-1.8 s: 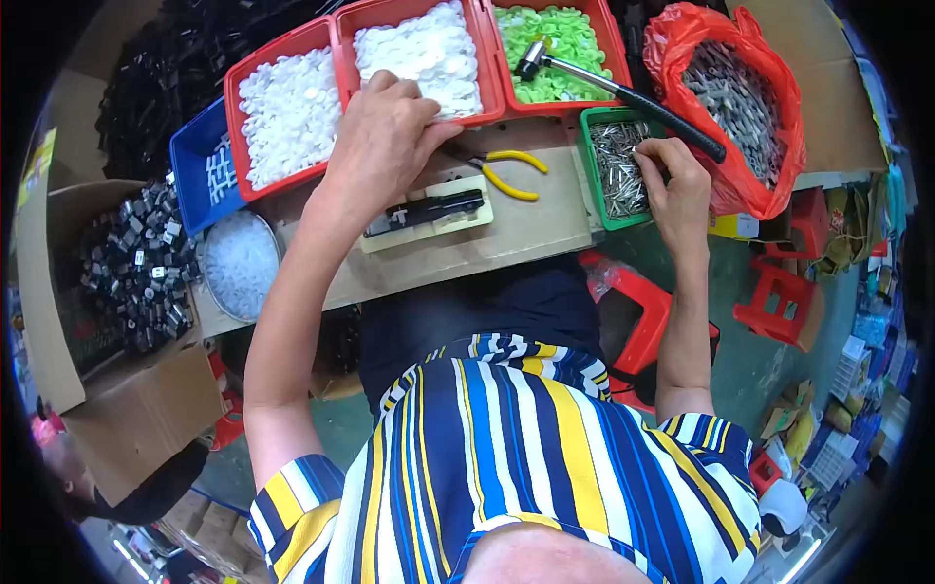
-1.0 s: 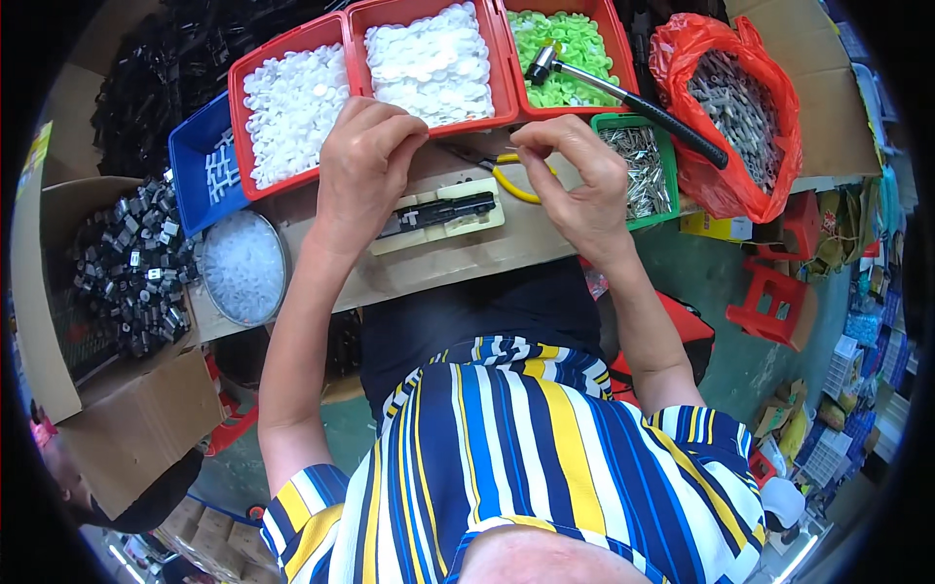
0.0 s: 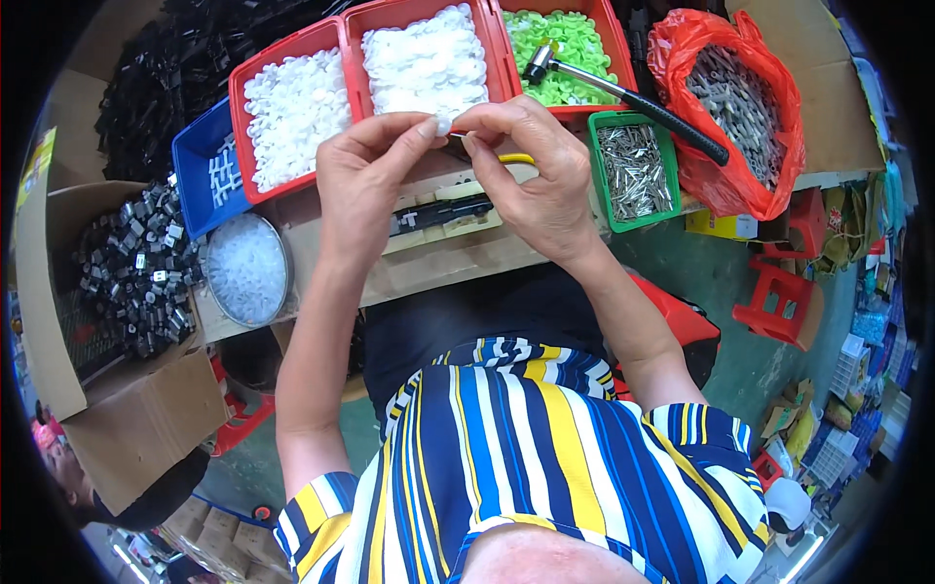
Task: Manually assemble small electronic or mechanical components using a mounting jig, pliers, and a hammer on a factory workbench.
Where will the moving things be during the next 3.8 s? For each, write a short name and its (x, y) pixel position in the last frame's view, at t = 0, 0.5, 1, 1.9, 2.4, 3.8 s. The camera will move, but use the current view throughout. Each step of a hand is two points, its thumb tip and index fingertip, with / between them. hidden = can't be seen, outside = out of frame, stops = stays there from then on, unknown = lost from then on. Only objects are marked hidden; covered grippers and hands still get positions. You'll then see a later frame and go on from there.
small white plastic gear: (441, 126) (442, 148) (459, 173) (422, 221) (421, 219) hidden
thin metal pin: (460, 134) (445, 152) (461, 172) hidden hidden hidden
left hand: (428, 127)/(435, 117) (431, 151)/(435, 140) (447, 178)/(451, 167) (416, 249)/(412, 234) (417, 255)/(419, 224) (425, 244)/(421, 231)
right hand: (473, 143)/(465, 125) (465, 156)/(449, 141) (469, 173)/(466, 140) (440, 220)/(439, 211) (443, 221)/(440, 214) (625, 155)/(629, 150)

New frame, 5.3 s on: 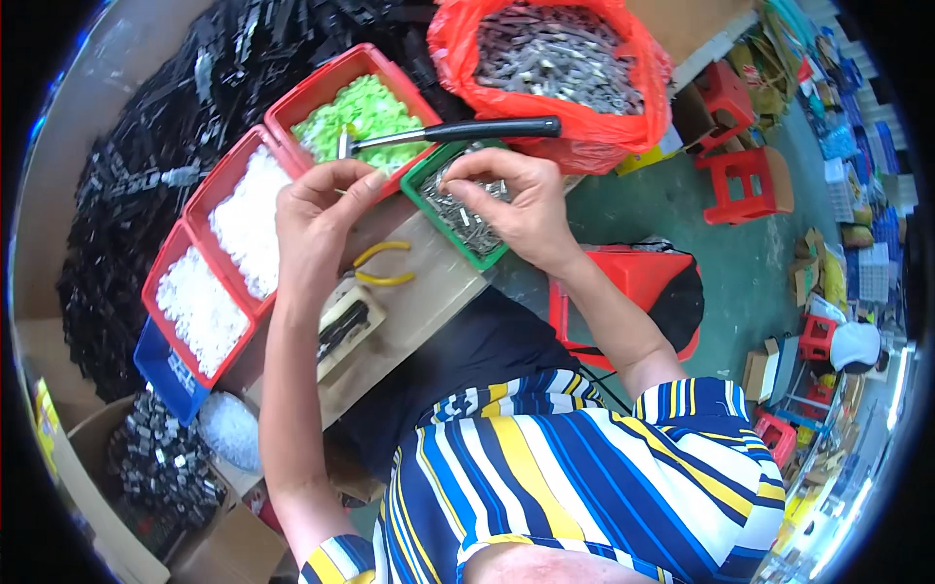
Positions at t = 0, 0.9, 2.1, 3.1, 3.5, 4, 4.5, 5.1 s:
small green plastic gear: (383, 172) (354, 274) (340, 312) (321, 345) (318, 347) stops
thin metal pin: (441, 185) (375, 258) (361, 299) hidden hidden hidden hidden hidden
left hand: (375, 178)/(375, 180) (350, 269)/(365, 268) (356, 309)/(357, 297) (353, 361)/(339, 345) (353, 354)/(340, 339) (343, 367)/(329, 355) (201, 368)/(195, 363) (189, 353)/(182, 354)
right hand: (451, 191)/(447, 181) (387, 263)/(377, 252) (373, 302)/(365, 293) (343, 332)/(338, 324) (353, 335)/(334, 326) (480, 95)/(461, 87) (554, 48)/(532, 35) (526, 74)/(493, 29)

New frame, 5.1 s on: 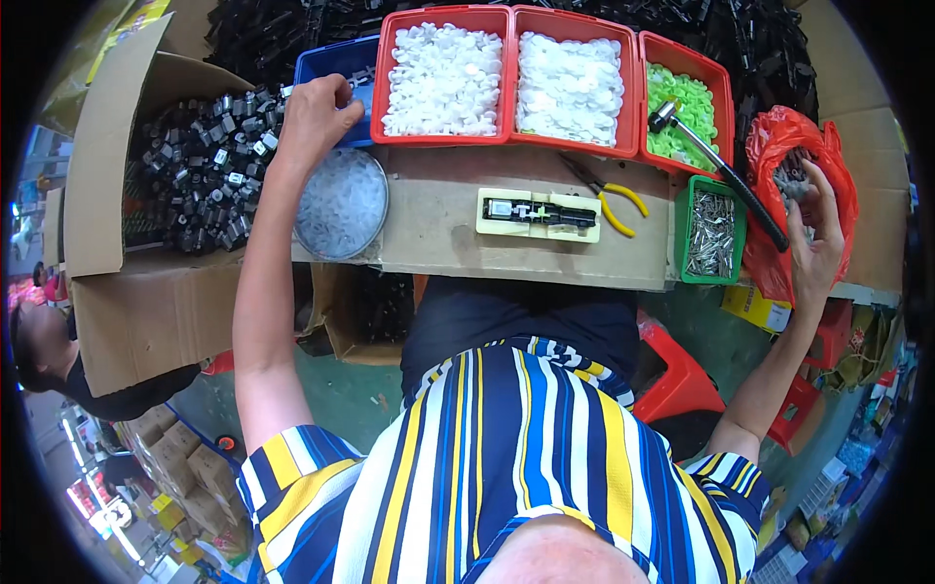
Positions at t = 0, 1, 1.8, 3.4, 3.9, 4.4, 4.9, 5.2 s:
gray plastic piece: (796, 184) (664, 189) (553, 208) (565, 212) (565, 220) (563, 215) (571, 216) (571, 216)
white cross-shaped plastic piece: hidden hidden (406, 186) (540, 206) (538, 215) hidden hidden hidden
left hand: (354, 105)/(344, 100) (337, 178)/(336, 168) (382, 190)/(383, 176) (535, 219)/(533, 207) (533, 223)/(531, 192) (541, 225)/(545, 207) stops
right hand: (794, 202)/(804, 163) (667, 201)/(668, 172) (563, 215)/(572, 197) (588, 237)/(586, 219) (588, 237)/(589, 218) (575, 242)/(573, 223) (579, 240)/(581, 227) (677, 89)/(678, 82)

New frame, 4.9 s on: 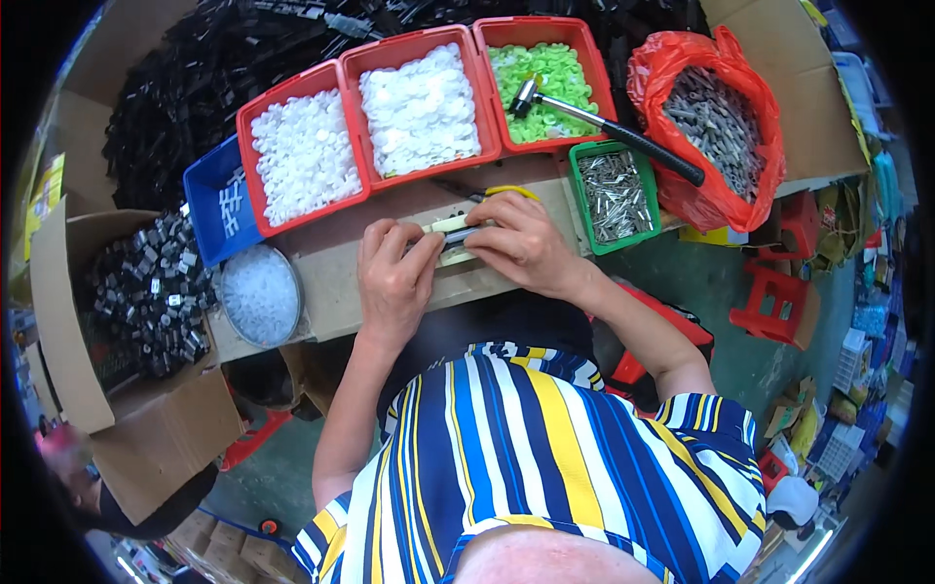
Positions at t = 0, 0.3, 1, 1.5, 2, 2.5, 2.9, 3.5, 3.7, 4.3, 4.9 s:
small hammer with black grip and yellow face: (608, 127) (608, 127) (608, 127) (608, 127) (608, 127) (608, 127) (608, 123) (552, 249) (569, 257) (565, 264) (545, 268)
black plastic housing cover: hidden hidden (497, 1) (433, 201) (421, 248) (417, 244) (442, 234) stops
left hand: (436, 251)/(436, 238) (435, 253)/(432, 238) (418, 243)/(412, 215) (377, 205)/(389, 192) (357, 237)/(340, 214) (380, 249)/(361, 225) (468, 284)/(427, 218) (467, 276)/(428, 215) (468, 275)/(427, 214) (468, 274)/(430, 214) (475, 286)/(443, 234)
right hand: (480, 251)/(476, 240) (530, 65)/(530, 56) (519, 14)/(521, 3) (480, 201)/(481, 158) (455, 252)/(446, 229) (459, 249)/(450, 224) (566, 111)/(577, 101) (533, 236)/(516, 214) (532, 246)/(512, 204) (531, 253)/(511, 214) (510, 254)/(490, 211)

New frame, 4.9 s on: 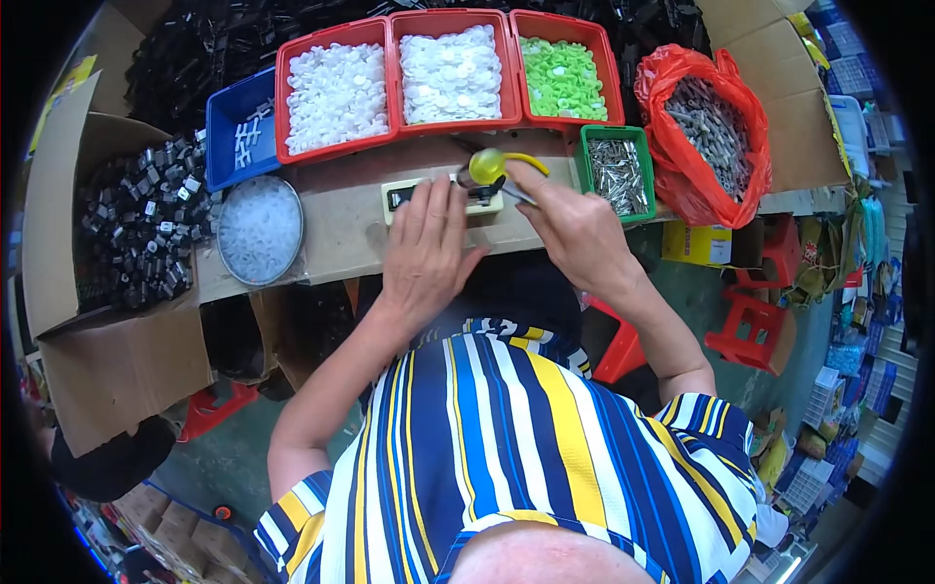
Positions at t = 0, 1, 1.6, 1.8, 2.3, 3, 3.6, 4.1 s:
small hammer with black grip and yellow face: (558, 219) (524, 196) (543, 231) (553, 230) (597, 160) (613, 115) stops
yellow-handled pliers: (508, 161) (508, 161) (508, 161) (508, 161) (508, 161) (507, 164) (503, 181) (522, 236)
black plastic housing with mechanism: (451, 192) (451, 192) (451, 192) (451, 192) (451, 192) (420, 167) (440, 190) (445, 267)
black plastic housing cover: (454, 192) (454, 192) (454, 192) (454, 192) (454, 192) (415, 168) (439, 188) (445, 268)
left hand: (478, 249)/(457, 189) (448, 246)/(434, 203) (458, 230)/(445, 187) (459, 230)/(447, 188) (457, 226)/(443, 187) (441, 186)/(426, 159) (453, 187)/(452, 182) (456, 231)/(475, 264)
right hand: (522, 209)/(510, 164) (491, 193)/(484, 158) (510, 221)/(506, 189) (521, 222)/(517, 191) (563, 144)/(563, 122) (522, 190)/(522, 170) (531, 201)/(514, 190) (541, 244)/(535, 238)

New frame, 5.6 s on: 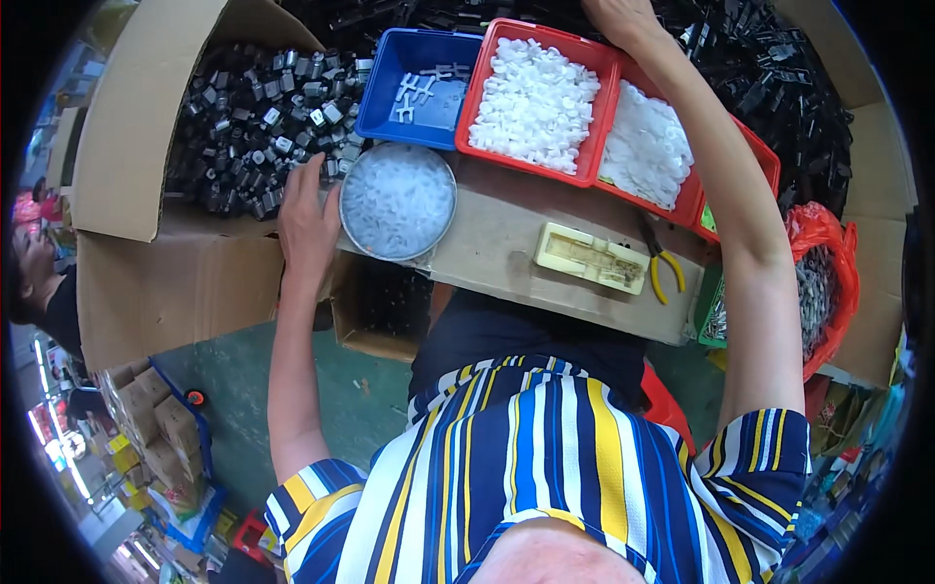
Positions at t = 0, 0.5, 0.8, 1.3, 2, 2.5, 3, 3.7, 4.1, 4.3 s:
black plastic housing half: hidden (630, 230) (597, 267) (596, 237) (584, 261) (600, 265) (600, 265) (582, 250) stops
small silver motor: hidden hidden (306, 162) (287, 156) (316, 159) (560, 210) (570, 230) (559, 240) stops
small silver motor: hidden hidden hidden hidden (317, 177) (516, 219) (512, 211) (506, 200) stops
left hand: (332, 186)/(320, 162) (308, 168)/(302, 144) (299, 164)/(293, 151) (270, 155)/(273, 151) (296, 157)/(307, 151) (521, 224)/(507, 211) (558, 220)/(560, 217) (554, 234)/(544, 230) (553, 234)/(545, 231) (547, 236)/(537, 230)
right hand: outside (665, 213)/(654, 202) (621, 262)/(613, 243) (605, 249)/(605, 237) (577, 254)/(575, 231) (558, 227)/(558, 199) (579, 245)/(575, 210) (565, 255)/(570, 235) (576, 261)/(585, 239) (674, 268)/(682, 257)

